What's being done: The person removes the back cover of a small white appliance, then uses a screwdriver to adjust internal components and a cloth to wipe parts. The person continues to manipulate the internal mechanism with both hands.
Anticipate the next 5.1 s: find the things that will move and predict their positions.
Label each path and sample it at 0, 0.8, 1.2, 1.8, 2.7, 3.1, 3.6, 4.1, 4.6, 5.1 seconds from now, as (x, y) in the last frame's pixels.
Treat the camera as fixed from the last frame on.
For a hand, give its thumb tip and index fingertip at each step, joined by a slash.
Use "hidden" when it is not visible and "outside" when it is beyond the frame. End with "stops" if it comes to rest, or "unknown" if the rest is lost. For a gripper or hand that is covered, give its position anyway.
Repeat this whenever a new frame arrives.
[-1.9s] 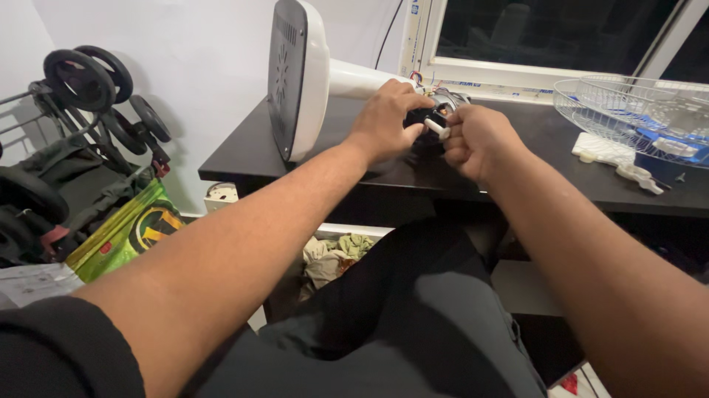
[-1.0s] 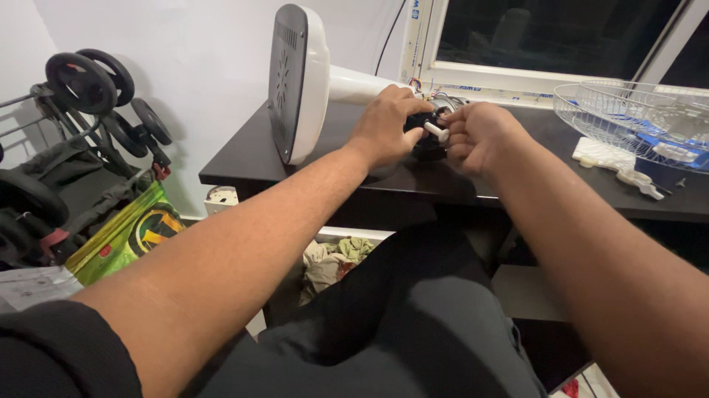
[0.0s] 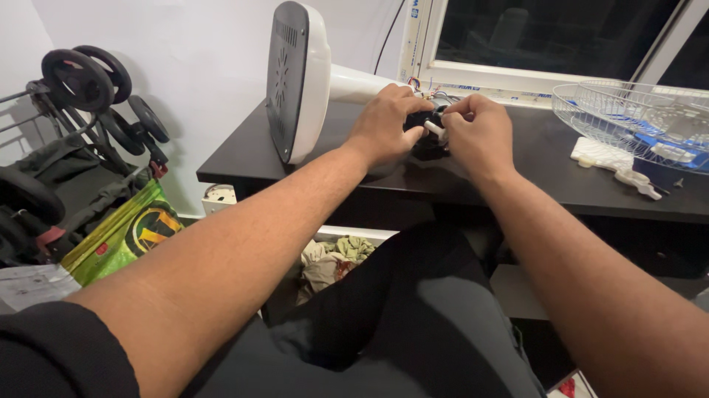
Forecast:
right hand: (450, 117)/(449, 117) (448, 111)/(450, 114) (445, 116)/(441, 132) (448, 113)/(449, 125) (448, 113)/(454, 114) stops

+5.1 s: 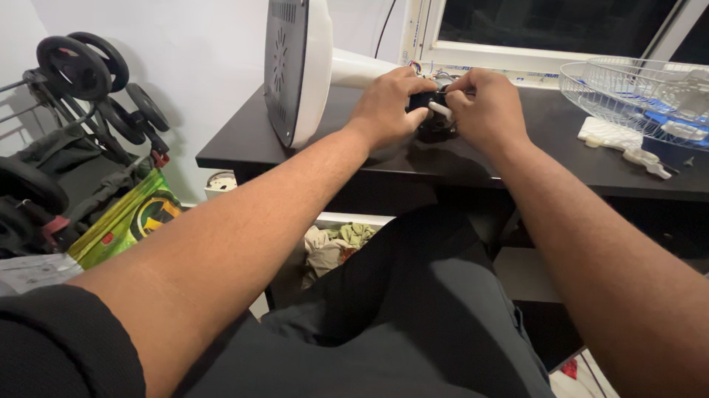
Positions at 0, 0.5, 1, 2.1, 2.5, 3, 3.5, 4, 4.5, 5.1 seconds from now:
right hand: (455, 96)/(455, 93) (456, 93)/(456, 91) (457, 93)/(457, 95) (454, 96)/(451, 104) (455, 94)/(448, 102) (450, 97)/(463, 94) (448, 89)/(446, 99) (450, 94)/(449, 107) (448, 100)/(451, 98) (456, 98)/(458, 97)

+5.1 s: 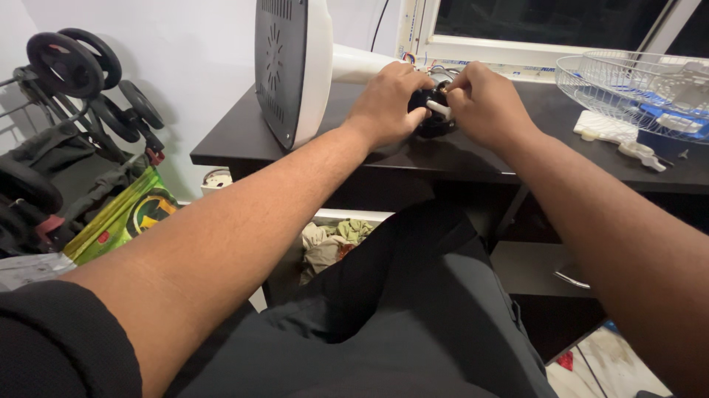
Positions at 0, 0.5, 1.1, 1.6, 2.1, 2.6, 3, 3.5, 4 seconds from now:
left hand: (424, 114)/(426, 90) (425, 114)/(426, 89) (424, 118)/(427, 91) (425, 115)/(429, 90) (420, 103)/(422, 77) (408, 96)/(403, 78) (406, 94)/(403, 79) (415, 122)/(404, 77) (414, 115)/(407, 67)
right hand: (454, 92)/(457, 91) (452, 92)/(456, 91) (452, 91)/(455, 95) (467, 118)/(461, 121) (537, 110)/(532, 115) (515, 129)/(520, 129) (513, 129)/(520, 130) (508, 130)/(517, 131) (507, 131)/(514, 131)

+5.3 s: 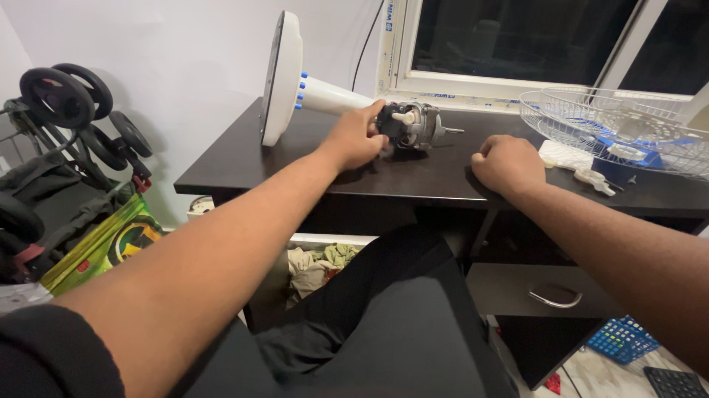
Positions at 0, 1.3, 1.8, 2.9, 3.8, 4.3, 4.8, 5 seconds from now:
left hand: (380, 140)/(383, 100) (389, 134)/(385, 117) (405, 144)/(388, 120) (409, 137)/(389, 124) (406, 131)/(385, 125) stops
right hand: (479, 157)/(483, 156) (480, 157)/(484, 157) (480, 159)/(485, 158) (480, 158)/(485, 157) (479, 157)/(485, 156) (495, 128)/(506, 138) (661, 182)/(656, 186) (659, 193)/(655, 193)

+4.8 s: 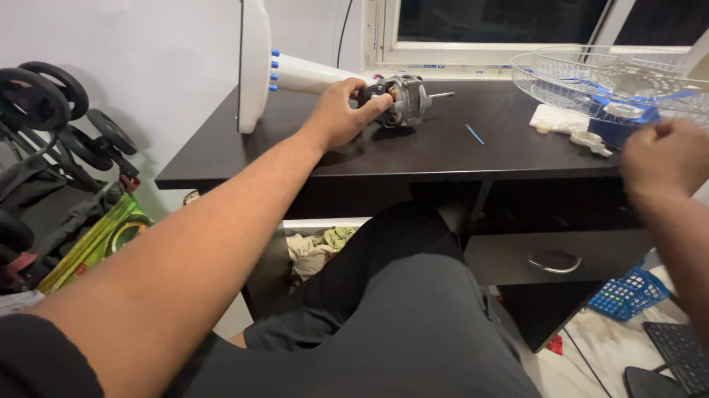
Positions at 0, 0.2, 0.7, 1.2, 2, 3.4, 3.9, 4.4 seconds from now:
round white plastic gear: (586, 138) (586, 138) (586, 138) (582, 140) (569, 134) (566, 133) (566, 132) (555, 136)
small white plastic linkage: (602, 149) (602, 149) (602, 149) (567, 143) (566, 139) (547, 133) stops
right hand: (654, 137)/(649, 141) (651, 148)/(648, 149) (611, 150)/(622, 141) (576, 151)/(603, 147) (584, 144)/(595, 138) (596, 148)/(586, 134) (587, 133)/(580, 128) (571, 149)/(560, 144)

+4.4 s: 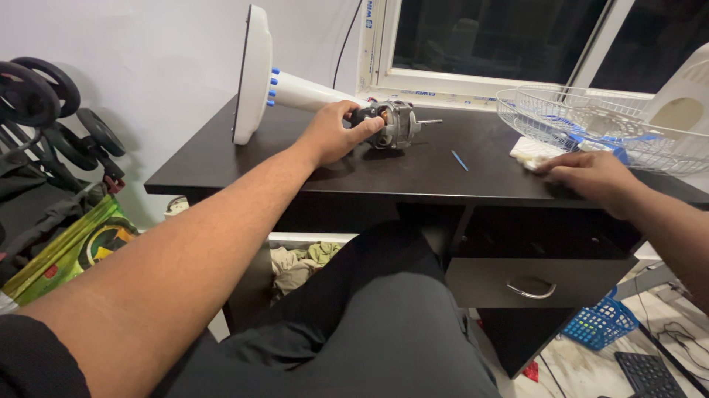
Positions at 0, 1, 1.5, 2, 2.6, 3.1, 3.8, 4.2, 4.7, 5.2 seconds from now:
round white plastic gear: (538, 166) (545, 167) (556, 167) (552, 165) (542, 164) (567, 153) (567, 148) (575, 148) (577, 151) (568, 161)
right hand: (553, 179)/(543, 173) (543, 174)/(548, 164) (569, 161)/(564, 156) (558, 169)/(559, 163) (546, 170)/(549, 171) (571, 151)/(573, 155) (581, 144)/(575, 150) (594, 146)/(582, 151) (590, 144)/(574, 150) (571, 155)/(570, 161)

